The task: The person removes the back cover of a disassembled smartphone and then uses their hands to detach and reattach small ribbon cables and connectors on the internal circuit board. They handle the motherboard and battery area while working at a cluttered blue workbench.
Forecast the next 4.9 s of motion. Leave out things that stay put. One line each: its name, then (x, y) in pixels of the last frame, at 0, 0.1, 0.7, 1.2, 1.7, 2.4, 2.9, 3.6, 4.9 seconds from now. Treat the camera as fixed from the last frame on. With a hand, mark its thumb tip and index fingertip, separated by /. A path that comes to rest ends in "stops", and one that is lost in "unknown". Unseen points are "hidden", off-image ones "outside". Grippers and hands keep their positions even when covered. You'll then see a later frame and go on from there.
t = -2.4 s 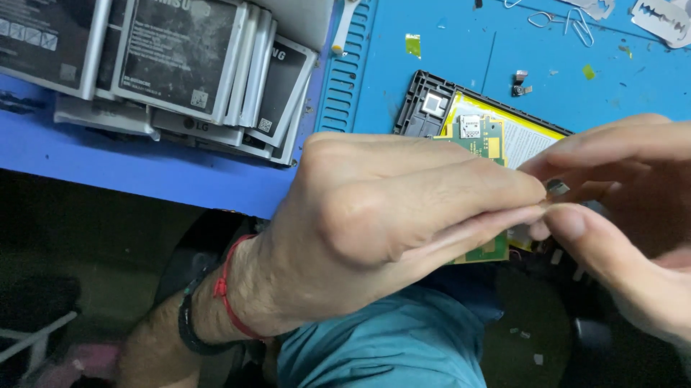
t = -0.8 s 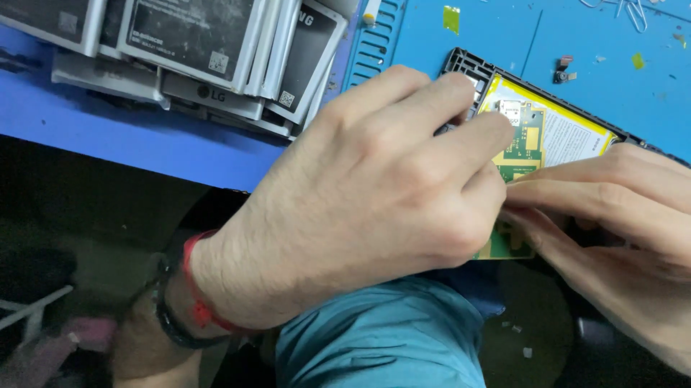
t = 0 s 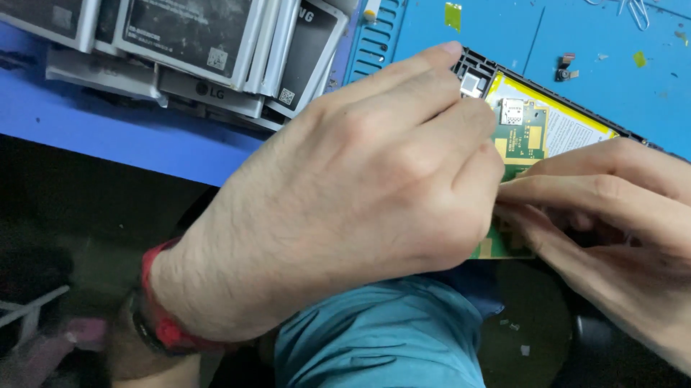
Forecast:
green circuit board: (511, 176) (507, 176) (503, 175) (505, 175) (506, 176) (504, 175) (502, 175) (501, 174) (505, 193)
left hand: (448, 113)/(435, 181) (433, 109)/(420, 187) (433, 120)/(417, 187) (468, 131)/(450, 154) (460, 124)/(436, 156) (463, 135)/(440, 148) (441, 112)/(424, 167) (445, 113)/(426, 160) (470, 147)/(503, 120)
right hand: (510, 208)/(506, 185) (506, 203)/(504, 183) (504, 199)/(500, 180) (509, 200)/(499, 175) (507, 200)/(496, 173) (501, 196)/(494, 172) (495, 190)/(493, 169) (499, 196)/(495, 152) unknown

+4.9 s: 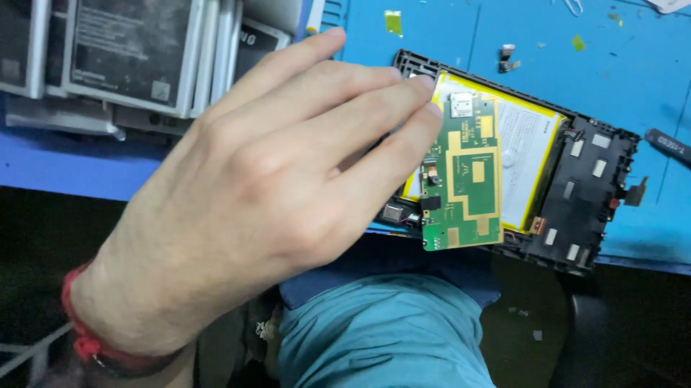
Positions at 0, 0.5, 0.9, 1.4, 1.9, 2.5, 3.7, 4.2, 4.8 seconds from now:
green circuit board: (462, 172) (462, 172) (462, 172) (462, 172) (469, 185) (483, 192) (543, 185) (566, 224) (625, 208)
small camera module with flex connector: (433, 175) (433, 175) (433, 175) (433, 175) (441, 181) (459, 188) hidden hidden hidden
left hand: (413, 133)/(434, 103) (413, 205)/(429, 95) (448, 290)/(452, 96) (450, 264)/(475, 80) (452, 255)/(475, 57) (463, 264)/(539, 75) (523, 265)/(652, 97) (538, 291)/outside (502, 301)/(564, 195)

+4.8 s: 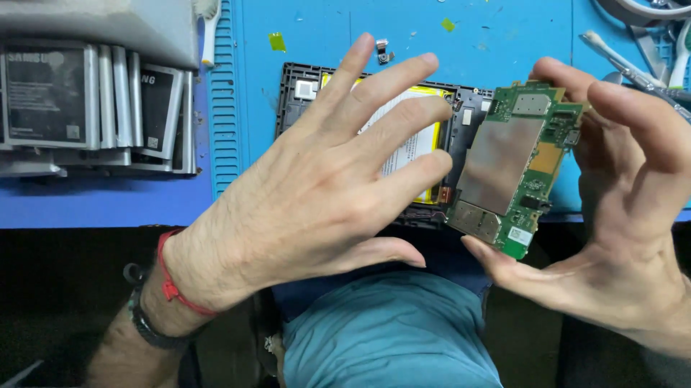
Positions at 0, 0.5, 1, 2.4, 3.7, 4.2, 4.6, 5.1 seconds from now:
green circuit board: (513, 167) (516, 177) (508, 175) (492, 175) (483, 169) stops
left hand: (422, 276)/(431, 163) (416, 265)/(443, 190) (420, 255)/(442, 155) (435, 233)/(435, 196) (458, 240)/(438, 188) (463, 247)/(439, 190) (464, 248)/(440, 191) (515, 243)/(531, 77)
right hand: (467, 240)/(591, 99) (479, 245)/(594, 115) (480, 241)/(577, 113) (474, 242)/(541, 103) (466, 237)/(518, 90) (462, 243)/(523, 89) (462, 241)/(522, 89) (466, 237)/(538, 82)

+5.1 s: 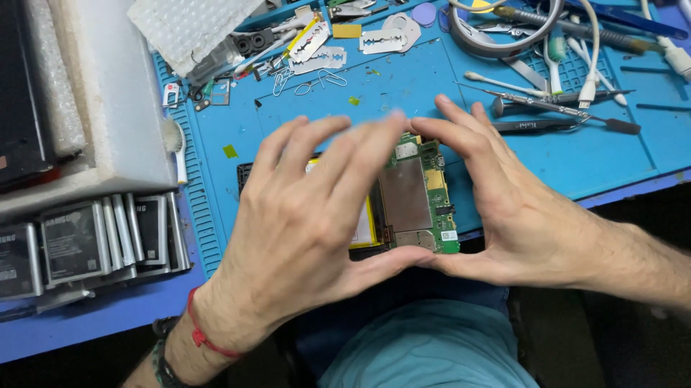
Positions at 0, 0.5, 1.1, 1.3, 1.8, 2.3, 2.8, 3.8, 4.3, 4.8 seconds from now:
green circuit board: (416, 195) (419, 199) (411, 204) (412, 202) (411, 212) (408, 214) (416, 200) (424, 194) (413, 195) (410, 196)
left hand: (439, 259)/(393, 134) (430, 298)/(402, 113) (431, 278)/(378, 101) (432, 285)/(381, 104) (426, 284)/(392, 100) (429, 284)/(390, 95) (434, 274)/(379, 107) (438, 274)/(380, 105) (443, 280)/(382, 107) (437, 289)/(387, 102)
right hand: (422, 259)/(420, 126) (424, 272)/(423, 122) (513, 150)/(511, 77) (484, 191)/(467, 169) (456, 204)/(448, 184) (457, 213)/(453, 186) (489, 215)/(486, 199) (472, 186)/(457, 167) (478, 201)/(448, 188) (469, 200)/(455, 188)

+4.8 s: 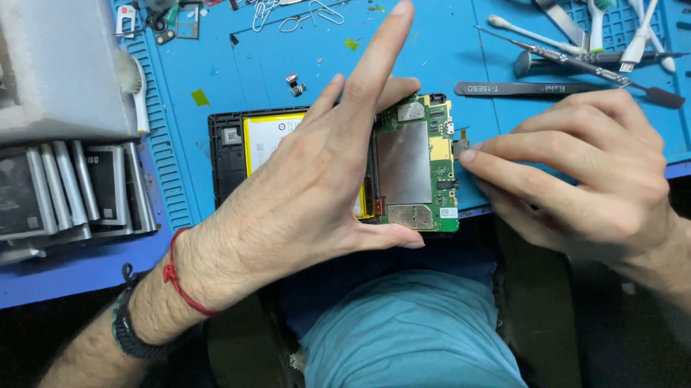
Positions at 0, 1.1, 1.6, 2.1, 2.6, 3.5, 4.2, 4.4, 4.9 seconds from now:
green circuit board: (416, 165) (407, 168) (369, 163) (369, 163) (409, 164) (401, 170) (404, 169) (410, 167) (416, 164)
left hand: (433, 268)/(398, 39) (436, 264)/(406, 51) (273, 244)/(216, 171) (330, 230)/(284, 163) (415, 277)/(397, 31) (407, 254)/(403, 29) (406, 259)/(404, 21) (414, 257)/(409, 35) (433, 229)/(415, 44)
right hand: (482, 173)/(467, 157) (476, 176)/(466, 158) (510, 225)/(516, 202) (477, 221)/(499, 188) (452, 227)/(468, 211) (454, 227)/(454, 213) (456, 244)/(468, 228) (450, 234)/(464, 231) (473, 228)/(484, 222)

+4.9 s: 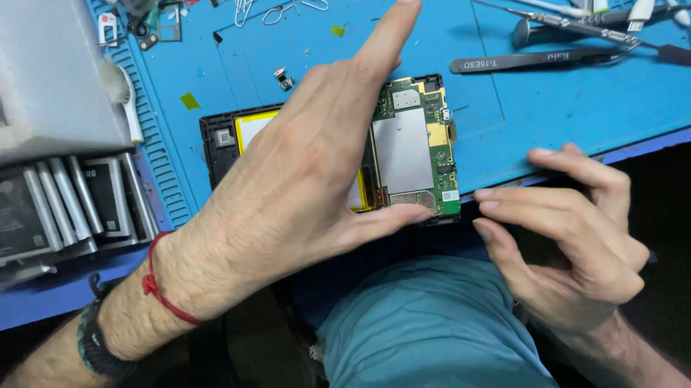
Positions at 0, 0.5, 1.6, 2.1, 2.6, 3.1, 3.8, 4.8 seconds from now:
left hand: (438, 216)/(401, 20) (422, 196)/(394, 86) (448, 222)/(412, 84) (445, 225)/(409, 87) (451, 219)/(398, 102) (449, 219)/(398, 109) (452, 221)/(426, 49) (329, 263)/(365, 145)
right hand: (480, 211)/(491, 205) (477, 206)/(477, 195) (478, 204)/(480, 200) (475, 204)/(481, 199) (479, 211)/(473, 201) (481, 199)/(470, 195) (480, 206)/(465, 192) (478, 209)/(465, 189)

